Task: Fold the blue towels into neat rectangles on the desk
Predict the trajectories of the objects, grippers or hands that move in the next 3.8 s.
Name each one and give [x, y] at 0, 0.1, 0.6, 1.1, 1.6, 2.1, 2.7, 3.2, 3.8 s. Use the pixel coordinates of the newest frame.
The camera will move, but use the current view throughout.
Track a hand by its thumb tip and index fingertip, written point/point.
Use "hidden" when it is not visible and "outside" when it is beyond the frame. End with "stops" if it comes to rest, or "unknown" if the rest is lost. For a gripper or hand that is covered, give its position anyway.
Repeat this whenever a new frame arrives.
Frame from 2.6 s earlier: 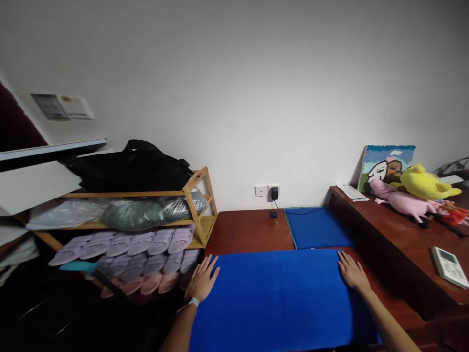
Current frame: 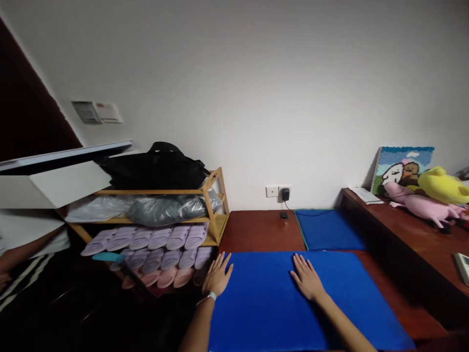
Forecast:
blue towel with white tag: [296, 299] [296, 298] [289, 298] [299, 299] [295, 297] [295, 296] [293, 295] [291, 294] [291, 291]
left hand: [231, 264]/[230, 253] [231, 264]/[230, 253] [229, 261]/[228, 252] [241, 301]/[243, 283] [236, 301]/[239, 283] [236, 301]/[238, 283] [234, 295]/[235, 283] [231, 261]/[228, 251] [231, 259]/[228, 250]
right hand: [293, 270]/[294, 256] [298, 268]/[300, 255] [352, 271]/[355, 261] [272, 298]/[274, 277] [353, 293]/[352, 278] [359, 287]/[357, 273] [351, 265]/[349, 256] [351, 265]/[351, 255] [358, 256]/[350, 252]

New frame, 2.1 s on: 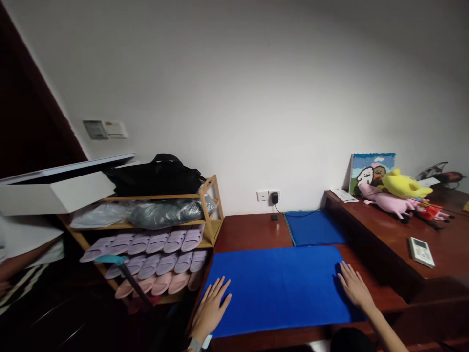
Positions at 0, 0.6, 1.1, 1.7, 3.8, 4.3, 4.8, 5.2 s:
blue towel with white tag: [283, 287] [281, 288] [280, 288] [280, 284] [247, 300] [244, 297] [240, 298] [253, 272]
left hand: [229, 295]/[231, 279] [227, 290]/[228, 281] [224, 261]/[222, 253] [225, 258]/[222, 251] [206, 319]/[202, 338] unknown
right hand: [339, 276]/[339, 265] [333, 258]/[332, 251] [333, 258]/[334, 250] [338, 250]/[333, 248] [227, 243]/[224, 243] [217, 262]/[213, 262] [232, 247]/[233, 248] [294, 225]/[294, 222]

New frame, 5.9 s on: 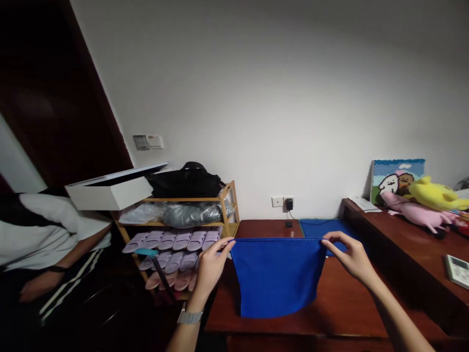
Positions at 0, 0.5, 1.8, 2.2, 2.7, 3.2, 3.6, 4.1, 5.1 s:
blue towel with white tag: [278, 278] [283, 278] [273, 285] [271, 288] [271, 288] [268, 286] [274, 288] stops
left hand: [233, 240]/[233, 238] [230, 245]/[230, 241] [269, 304]/[266, 296] [264, 290]/[263, 274] [264, 295]/[261, 278] [295, 262]/[295, 253] [257, 259]/[254, 250] [257, 256]/[251, 249] [252, 266]/[247, 256]
right hand: [324, 240]/[323, 240] [348, 248]/[349, 246] [294, 272]/[290, 258] [297, 282]/[299, 269] [292, 261]/[296, 252] stops

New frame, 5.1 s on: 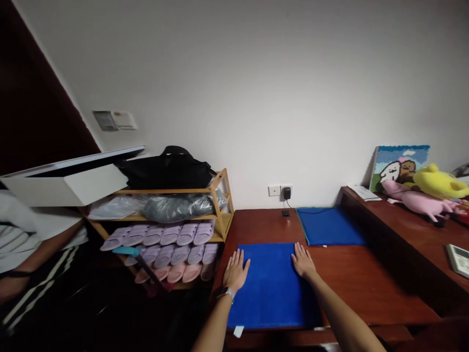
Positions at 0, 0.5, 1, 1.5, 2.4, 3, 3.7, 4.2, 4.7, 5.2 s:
left hand: [249, 261]/[242, 251] [252, 258]/[247, 248] [278, 282]/[272, 267] [244, 290]/[235, 273] [264, 304]/[260, 284] [242, 309]/[235, 291] [271, 303]/[268, 285] [245, 306]/[236, 288] [281, 277]/[280, 264] [250, 270]/[244, 258]
right hand: [294, 255]/[297, 245] [295, 275]/[298, 261] [296, 275]/[299, 261] [300, 284]/[302, 269] [301, 298]/[302, 282] [301, 308]/[301, 289] [301, 307]/[302, 287] [299, 279]/[299, 265] [295, 273]/[297, 260] [296, 273]/[298, 261]

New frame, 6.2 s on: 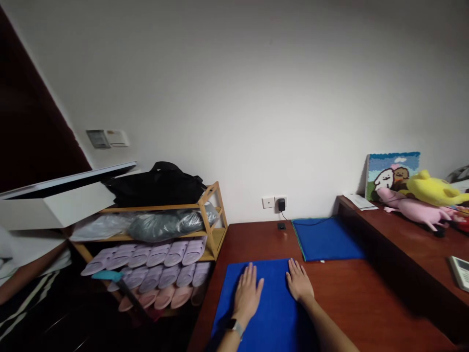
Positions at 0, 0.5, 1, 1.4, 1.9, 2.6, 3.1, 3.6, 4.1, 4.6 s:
left hand: [261, 280]/[255, 267] [245, 280]/[240, 268] [234, 284]/[229, 271] [233, 284]/[228, 272] [293, 277]/[290, 264] [241, 278]/[235, 267] [260, 274]/[252, 262] [256, 292]/[248, 277] [243, 295]/[233, 280] [296, 307]/[291, 287]
right hand: [288, 273]/[290, 261] [289, 272]/[290, 261] [289, 274]/[291, 262] [289, 274]/[291, 262] [289, 274]/[289, 262] [288, 273]/[290, 262] [288, 280]/[290, 266] [290, 280]/[291, 267] [294, 301]/[296, 285] [296, 313]/[296, 292]

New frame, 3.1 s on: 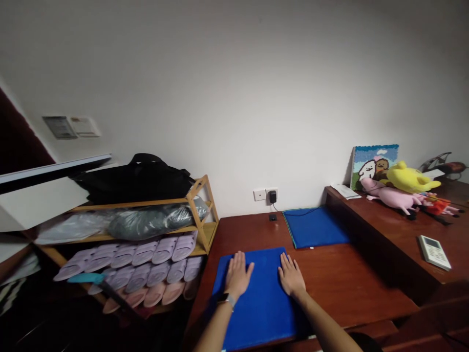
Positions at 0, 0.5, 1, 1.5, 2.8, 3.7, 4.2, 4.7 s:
blue towel with white tag: [256, 294] [256, 294] [252, 295] [251, 297] [250, 296] [246, 292] stops
left hand: [252, 264]/[244, 253] [248, 281]/[240, 268] [236, 285]/[225, 273] [287, 292]/[282, 274] [293, 308]/[293, 288] [226, 313]/[221, 293] [223, 314]/[221, 294] [222, 312]/[221, 293]
right hand: [279, 267]/[281, 255] [281, 268]/[282, 256] [285, 286]/[286, 272] [287, 296]/[286, 278] [289, 310]/[287, 291] [279, 305]/[280, 286] [295, 252]/[297, 239] [292, 258]/[297, 246]

